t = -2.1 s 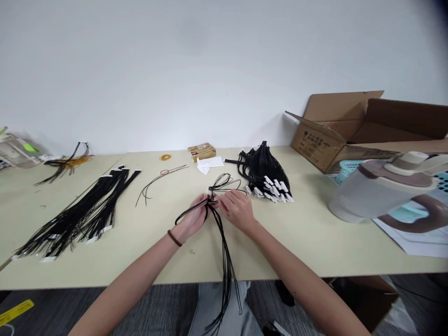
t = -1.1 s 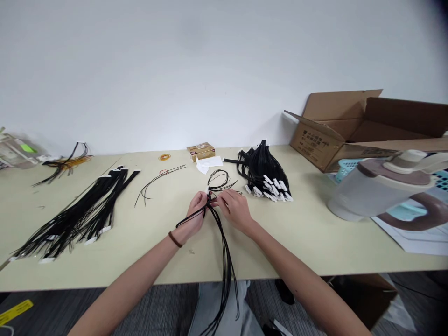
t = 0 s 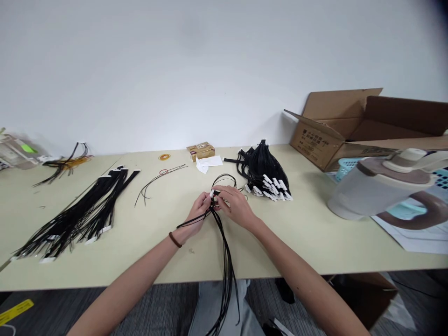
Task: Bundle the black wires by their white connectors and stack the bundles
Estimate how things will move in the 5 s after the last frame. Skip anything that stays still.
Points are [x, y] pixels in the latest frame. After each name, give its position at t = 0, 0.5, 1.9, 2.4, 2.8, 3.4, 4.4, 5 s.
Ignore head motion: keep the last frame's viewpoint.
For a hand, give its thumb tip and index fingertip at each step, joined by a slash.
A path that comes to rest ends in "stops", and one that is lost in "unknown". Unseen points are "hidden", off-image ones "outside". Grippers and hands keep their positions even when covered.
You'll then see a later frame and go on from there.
right hand: [219, 198]/[217, 204] [218, 198]/[217, 201] [244, 183]/[236, 176] [216, 204]/[214, 203] [217, 205]/[213, 206] [217, 207]/[213, 208] unknown

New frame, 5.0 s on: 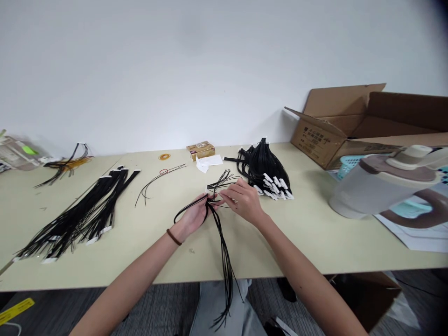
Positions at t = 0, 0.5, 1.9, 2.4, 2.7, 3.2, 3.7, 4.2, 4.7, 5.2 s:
right hand: [222, 195]/[222, 197] [224, 192]/[224, 195] [221, 196]/[220, 201] [213, 208]/[210, 209] [212, 211]/[212, 212] [216, 199]/[210, 201] [258, 171]/[254, 167] [221, 195]/[221, 200] [219, 198]/[221, 203] [217, 201]/[218, 206]

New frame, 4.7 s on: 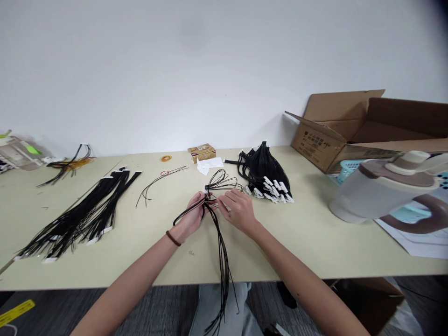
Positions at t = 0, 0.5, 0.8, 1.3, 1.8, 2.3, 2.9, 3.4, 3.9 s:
left hand: [207, 195]/[208, 196] [206, 193]/[208, 197] [207, 193]/[206, 199] [210, 195]/[210, 201] [214, 199]/[215, 202] [211, 199]/[214, 199] [209, 196]/[210, 198] stops
right hand: [219, 200]/[221, 205] [218, 203]/[219, 208] [219, 200]/[220, 206] [220, 198]/[221, 203] [219, 200]/[218, 204] [235, 187]/[229, 183] [222, 202]/[214, 201] [216, 208]/[211, 211] [213, 205]/[209, 205]

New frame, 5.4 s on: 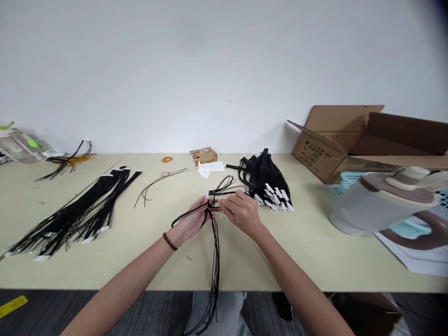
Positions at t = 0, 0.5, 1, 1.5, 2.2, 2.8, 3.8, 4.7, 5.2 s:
right hand: [222, 204]/[220, 204] [223, 201]/[221, 202] [220, 203]/[220, 209] [219, 204]/[218, 209] [221, 205]/[217, 208] [221, 205]/[216, 205] [222, 205]/[220, 208] [221, 206]/[215, 205] [215, 216]/[210, 217]

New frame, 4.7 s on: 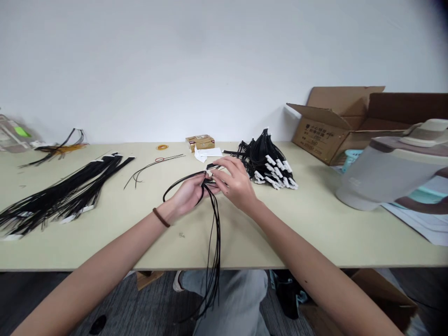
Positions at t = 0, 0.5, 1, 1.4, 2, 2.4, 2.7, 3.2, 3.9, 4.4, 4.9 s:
left hand: [209, 176]/[213, 176] [207, 178]/[206, 179] [206, 177]/[209, 177] [204, 176]/[203, 177] [204, 174]/[204, 176] [204, 173]/[202, 176] [202, 171]/[201, 177] [206, 172]/[204, 179] [210, 175]/[211, 180] [209, 178]/[210, 178] [205, 176]/[207, 176]
right hand: [216, 176]/[210, 177] [210, 190]/[205, 192] [229, 161]/[225, 168] [239, 157]/[234, 157] [218, 175]/[221, 182] [217, 177]/[220, 184] [219, 175]/[219, 182] [215, 176]/[216, 180] [215, 176]/[212, 179] [245, 161]/[237, 155] [236, 164]/[227, 155]

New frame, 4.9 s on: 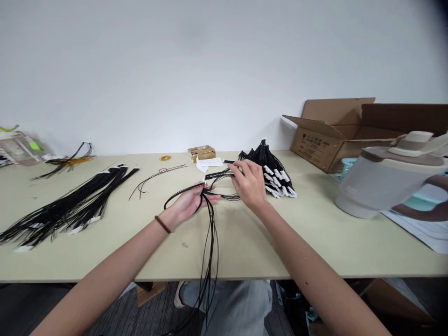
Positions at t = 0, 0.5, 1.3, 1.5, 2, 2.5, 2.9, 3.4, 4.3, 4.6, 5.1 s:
right hand: [235, 175]/[227, 167] [214, 195]/[209, 198] [212, 193]/[204, 194] [236, 169]/[231, 172] [222, 181]/[219, 181] [219, 185]/[217, 186] [222, 182]/[221, 184] [222, 183]/[221, 188] [216, 187]/[217, 192] [217, 187]/[218, 194] [216, 186]/[215, 189]

